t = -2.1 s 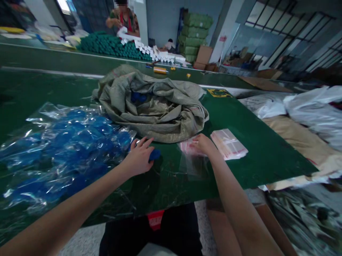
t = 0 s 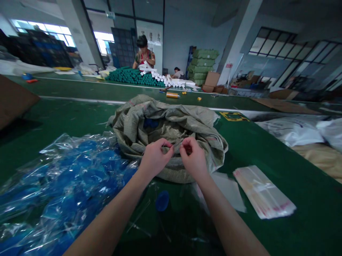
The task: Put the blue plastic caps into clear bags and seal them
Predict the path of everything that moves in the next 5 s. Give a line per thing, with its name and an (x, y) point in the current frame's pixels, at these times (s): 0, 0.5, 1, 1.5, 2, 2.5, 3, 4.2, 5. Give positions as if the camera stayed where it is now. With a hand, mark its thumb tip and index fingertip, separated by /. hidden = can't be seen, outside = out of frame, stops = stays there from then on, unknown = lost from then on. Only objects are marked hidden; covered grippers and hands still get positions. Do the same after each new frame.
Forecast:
blue plastic cap: (162, 201) (162, 201) (162, 201) (162, 201) (162, 201) (162, 200) (180, 153) (176, 151) (176, 158)
clear plastic bag: (177, 151) (176, 139) (173, 144) (172, 140) (170, 141) (170, 144) (175, 152) (175, 152) (176, 157)
left hand: (171, 147)/(170, 148) (168, 147)/(167, 148) (167, 150)/(166, 144) (167, 144)/(165, 147) (163, 145)/(164, 145) (166, 148)/(167, 148) (171, 151)/(171, 150) (171, 147)/(172, 148) (174, 150)/(174, 149)
right hand: (183, 147)/(181, 145) (182, 150)/(177, 145) (179, 154)/(174, 151) (179, 153)/(174, 148) (173, 155)/(168, 149) (168, 210)/(157, 200) (175, 161)/(179, 148) (175, 159)/(176, 148) (182, 151)/(182, 150)

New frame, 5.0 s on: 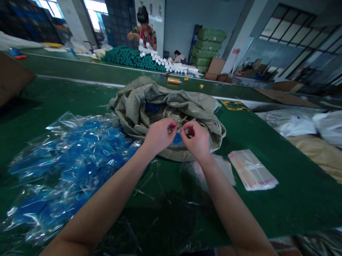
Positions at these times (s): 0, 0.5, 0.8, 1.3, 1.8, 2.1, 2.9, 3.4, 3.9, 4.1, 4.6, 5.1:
blue plastic cap: (177, 138) (187, 134) (182, 136) (180, 148) (174, 148) (174, 148) (176, 148) stops
clear plastic bag: (178, 135) (186, 136) (183, 137) (180, 146) (174, 145) (174, 146) (176, 147) stops
left hand: (176, 129)/(176, 129) (178, 136)/(177, 137) (177, 128)/(176, 129) (175, 131)/(175, 134) (171, 130)/(171, 133) (169, 129)/(167, 130) (183, 135)/(180, 136) (181, 134)/(181, 134) (181, 135)/(181, 136) (181, 135)/(179, 135) (181, 135)/(180, 136) (164, 121)/(164, 122)
right hand: (184, 130)/(184, 130) (200, 127)/(199, 119) (195, 131)/(195, 124) (190, 135)/(186, 136) (183, 136)/(182, 138) (184, 135)/(183, 136) (184, 136)/(180, 136) (185, 136)/(180, 137) (183, 136)/(179, 137) (184, 136)/(180, 136) (184, 136)/(180, 136) (187, 134)/(186, 136)

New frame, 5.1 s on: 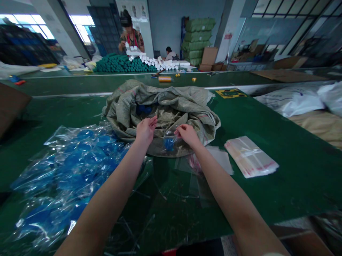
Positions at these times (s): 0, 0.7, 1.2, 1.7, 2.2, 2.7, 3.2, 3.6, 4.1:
left hand: (152, 121)/(152, 121) (166, 132)/(165, 133) (163, 131)/(162, 133) (166, 137)/(163, 135) (162, 136)/(162, 137) (160, 140)/(163, 141) (163, 141)/(161, 139) (165, 142)/(164, 143) (163, 139)/(162, 141)
right hand: (177, 129)/(176, 131) (178, 130)/(177, 130) (175, 133)/(178, 130) (175, 133)/(176, 130) (176, 137)/(176, 136) (179, 139)/(176, 139) (179, 138)/(177, 139) (179, 138)/(178, 139) (178, 137)/(177, 135)

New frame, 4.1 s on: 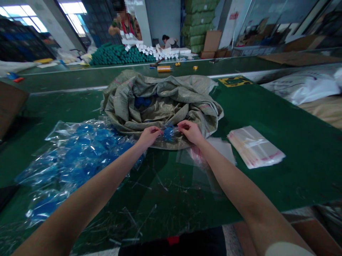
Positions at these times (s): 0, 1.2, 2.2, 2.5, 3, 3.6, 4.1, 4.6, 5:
blue plastic cap: (168, 133) (168, 128) (169, 140) stops
clear plastic bag: (169, 134) (169, 128) (168, 136) (168, 136) (168, 135) (169, 138) stops
left hand: (163, 132)/(162, 133) (162, 124)/(161, 127) (163, 138)/(162, 142) (160, 132)/(158, 131) (160, 130)/(159, 127) (158, 133)/(159, 134) (157, 138)/(160, 138) stops
right hand: (178, 129)/(178, 127) (176, 128)/(176, 130) (176, 137)/(177, 130) (176, 136)/(175, 129) (174, 129)/(176, 129) (176, 131)/(177, 131) (179, 133)/(177, 134) (180, 134)/(176, 134) (175, 127)/(177, 131)

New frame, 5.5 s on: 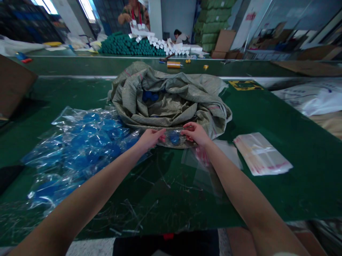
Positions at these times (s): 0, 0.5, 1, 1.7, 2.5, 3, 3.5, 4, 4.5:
blue plastic cap: (175, 138) (175, 138) (174, 138) (174, 135) (173, 128) (173, 131) (75, 133) hidden hidden
clear plastic bag: (174, 137) (175, 138) (174, 138) (174, 135) (173, 128) (173, 131) (75, 133) hidden hidden
left hand: (166, 130)/(165, 138) (169, 137)/(166, 142) (168, 139)/(165, 144) (171, 135)/(167, 137) (168, 131)/(166, 132) (167, 132)/(165, 134) (86, 126)/(83, 123) (205, 177)/(211, 173) (212, 160)/(215, 159)
right hand: (181, 132)/(184, 128) (182, 135)/(185, 130) (180, 136)/(184, 133) (180, 134)/(187, 129) (181, 131)/(182, 131) (182, 132)/(181, 133) (188, 120)/(187, 121) (192, 113)/(191, 115) (220, 111)/(219, 115)

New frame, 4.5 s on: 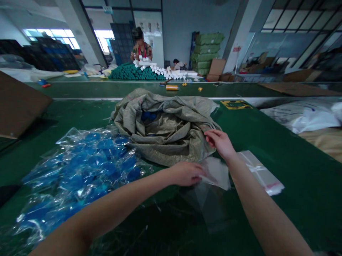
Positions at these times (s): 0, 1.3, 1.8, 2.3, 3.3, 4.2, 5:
gray-green woven sack: (166, 127) (168, 131) (167, 125) (158, 113) (165, 129) (157, 129) (157, 129)
clear plastic bag: hidden hidden hidden hidden (197, 191) (188, 186) (182, 154)
left hand: (202, 180)/(206, 178) (150, 91)/(150, 95) (152, 111)/(150, 114) (151, 90)/(150, 88) (157, 110)/(155, 106) (182, 177)/(174, 172) (171, 151)/(168, 153)
right hand: (206, 132)/(206, 135) (178, 104)/(185, 102) (156, 93)/(156, 90) (171, 65)/(167, 61) (183, 121)/(182, 119) (190, 166)/(190, 163) (197, 171)/(199, 154)

